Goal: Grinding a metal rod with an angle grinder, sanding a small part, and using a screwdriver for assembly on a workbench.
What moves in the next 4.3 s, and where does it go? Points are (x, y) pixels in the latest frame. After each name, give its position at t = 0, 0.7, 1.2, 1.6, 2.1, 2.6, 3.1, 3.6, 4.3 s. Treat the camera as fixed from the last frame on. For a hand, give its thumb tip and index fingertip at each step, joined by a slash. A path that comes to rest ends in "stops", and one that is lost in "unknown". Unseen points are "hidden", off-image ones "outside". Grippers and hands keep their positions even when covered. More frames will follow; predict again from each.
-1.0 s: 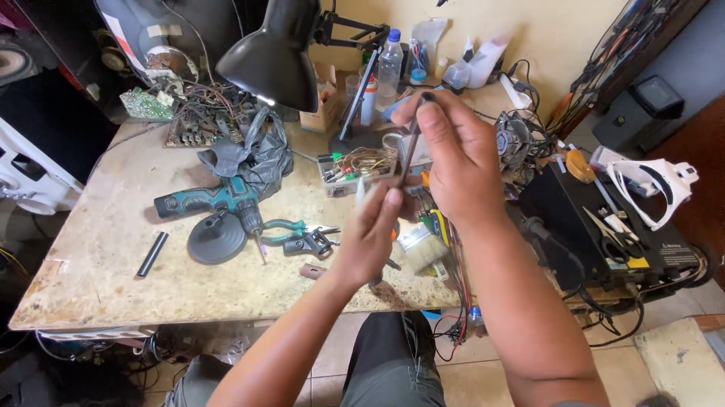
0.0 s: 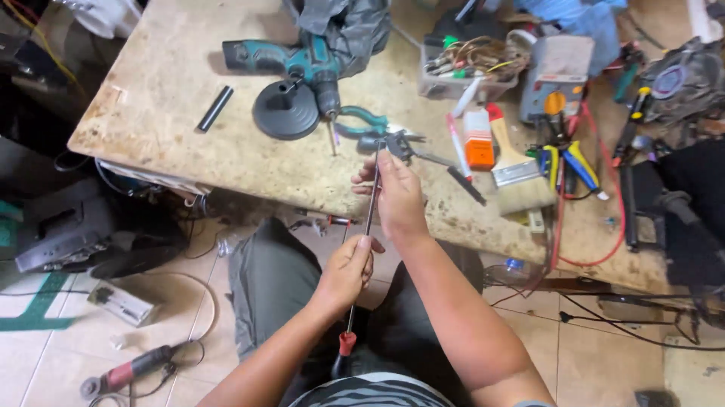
long screwdriver with red and black handle: (361, 266) (340, 252) (338, 260) (336, 261) (335, 250) (337, 245) (336, 250) (336, 254) (333, 259)
left hand: (363, 238)/(380, 252) (342, 125)/(356, 119) (337, 151)/(358, 156) (336, 155)/(357, 160) (335, 133)/(354, 135) (336, 118)/(355, 130) (340, 133)/(360, 144) (345, 150)/(364, 163) (325, 128)/(343, 140)
right hand: (385, 154)/(367, 165) (347, 139)/(334, 144) (340, 167)/(330, 172) (337, 172)/(329, 176) (333, 147)/(327, 150) (342, 149)/(339, 151) (348, 151)/(331, 157) (347, 164)/(328, 176) (336, 177)/(327, 168)

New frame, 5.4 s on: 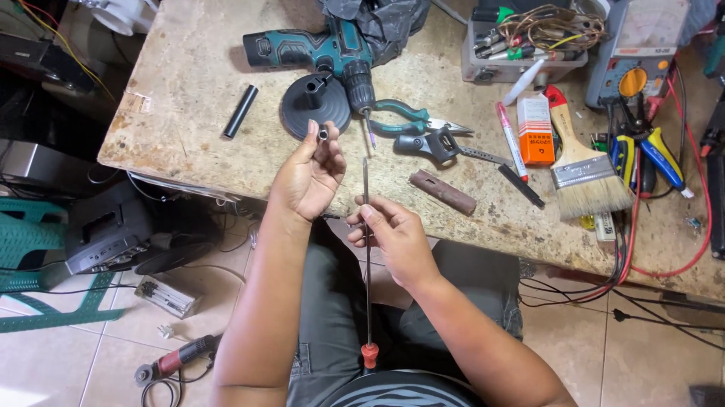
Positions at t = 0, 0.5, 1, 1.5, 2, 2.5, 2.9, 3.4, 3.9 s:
long screwdriver with red and black handle: (368, 283) (365, 286) (370, 286) (375, 288) (402, 290) (417, 276) (359, 200) (374, 173) (380, 174)
short black metal tube: (323, 135) (358, 161) (370, 164) (382, 167) (436, 172) (588, 219) (563, 229) (531, 229) (540, 223)
left hand: (312, 124)/(330, 123) (355, 151)/(364, 136) (368, 171)/(359, 162) (386, 180)/(361, 161) (410, 290)/(421, 308) (428, 288)/(434, 263) (381, 205)/(396, 205) (402, 184)/(404, 183) (424, 193)/(429, 185)
right hand: (364, 207)/(356, 199) (358, 209)/(350, 200) (373, 157)/(370, 148) (383, 173)/(374, 158) (438, 179)/(431, 166) (595, 224)/(601, 211) (560, 244)/(580, 228) (530, 238)/(544, 223) (540, 236)/(551, 221)

